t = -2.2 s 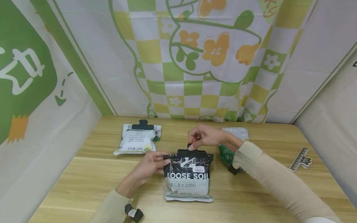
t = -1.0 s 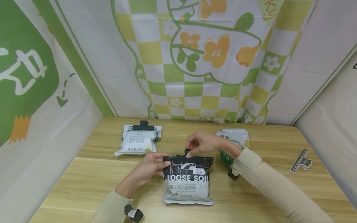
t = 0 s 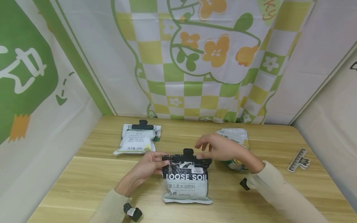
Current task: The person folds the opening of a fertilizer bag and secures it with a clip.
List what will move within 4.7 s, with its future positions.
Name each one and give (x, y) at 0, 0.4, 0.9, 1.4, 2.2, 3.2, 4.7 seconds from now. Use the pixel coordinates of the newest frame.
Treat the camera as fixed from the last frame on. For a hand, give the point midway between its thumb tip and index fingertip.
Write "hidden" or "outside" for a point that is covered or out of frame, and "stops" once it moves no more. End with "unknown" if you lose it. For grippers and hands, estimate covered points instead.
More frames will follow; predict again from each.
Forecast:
black and grey LOOSE SOIL bag: (187, 180) (187, 180) (187, 180) (187, 179) (190, 163) (187, 143) (184, 142)
black bag clip: (188, 157) (188, 157) (188, 157) (189, 157) (191, 142) (189, 128) (186, 128)
left hand: (166, 158) (165, 158) (166, 159) (166, 158) (168, 144) (166, 130) (164, 131)
right hand: (190, 153) (202, 176) (201, 189) (195, 189) (198, 173) (194, 151) (191, 149)

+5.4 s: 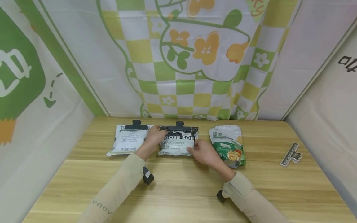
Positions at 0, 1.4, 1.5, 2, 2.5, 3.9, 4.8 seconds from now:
green and white fertilizer bag: (228, 146) (228, 146) (228, 146) (227, 146) (228, 146) (230, 142) (221, 137)
left hand: (158, 128) (197, 130) (198, 131) (204, 132) (205, 132) (212, 135) (202, 128)
right hand: (185, 149) (233, 147) (234, 148) (235, 150) (232, 152) (231, 150) (224, 149)

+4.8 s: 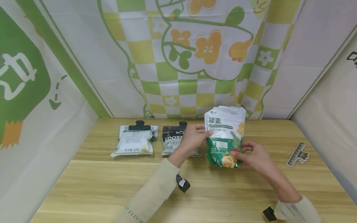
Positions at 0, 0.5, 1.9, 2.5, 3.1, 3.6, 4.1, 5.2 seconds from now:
green and white fertilizer bag: (224, 137) (215, 142) (194, 169) (193, 171) (193, 170) (194, 169) (194, 164) (194, 163)
left hand: (205, 128) (196, 133) (175, 160) (176, 160) (181, 157) (181, 154) (181, 151) (177, 147)
right hand: (228, 149) (218, 154) (201, 172) (204, 167) (201, 160) (202, 159) (206, 157) (203, 147)

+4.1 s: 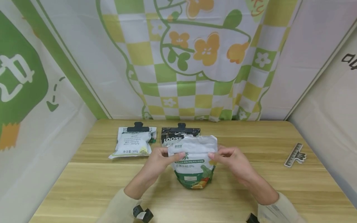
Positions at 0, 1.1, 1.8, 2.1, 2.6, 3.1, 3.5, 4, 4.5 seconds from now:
green and white fertilizer bag: (193, 165) (193, 164) (194, 168) (194, 170) (194, 171) (195, 171) (196, 171) (196, 178) (197, 180)
left hand: (180, 152) (176, 148) (178, 161) (177, 161) (177, 164) (178, 161) (184, 158) stops
right hand: (205, 157) (202, 148) (203, 159) (203, 159) (204, 161) (205, 161) (207, 160) (206, 163) (207, 164)

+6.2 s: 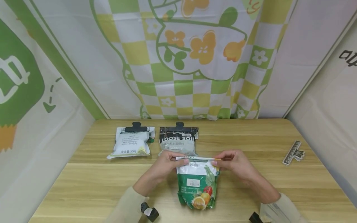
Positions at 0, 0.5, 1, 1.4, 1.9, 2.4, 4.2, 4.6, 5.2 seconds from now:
white piano-pattern clip: (293, 153) (293, 153) (293, 153) (293, 153) (293, 153) (293, 153) hidden (295, 153) (274, 143)
right hand: (207, 161) (208, 162) (209, 163) (209, 161) (215, 153) (234, 149) unknown

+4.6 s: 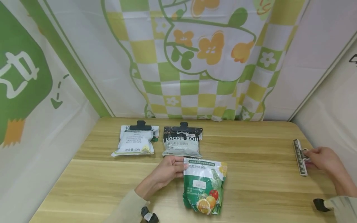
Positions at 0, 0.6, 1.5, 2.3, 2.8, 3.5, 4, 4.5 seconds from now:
white piano-pattern clip: (301, 157) (280, 147) (231, 157) (212, 163) (208, 164) stops
right hand: (299, 151) (275, 141) (223, 150) (204, 155) (201, 157) (199, 157) (205, 153) (217, 167)

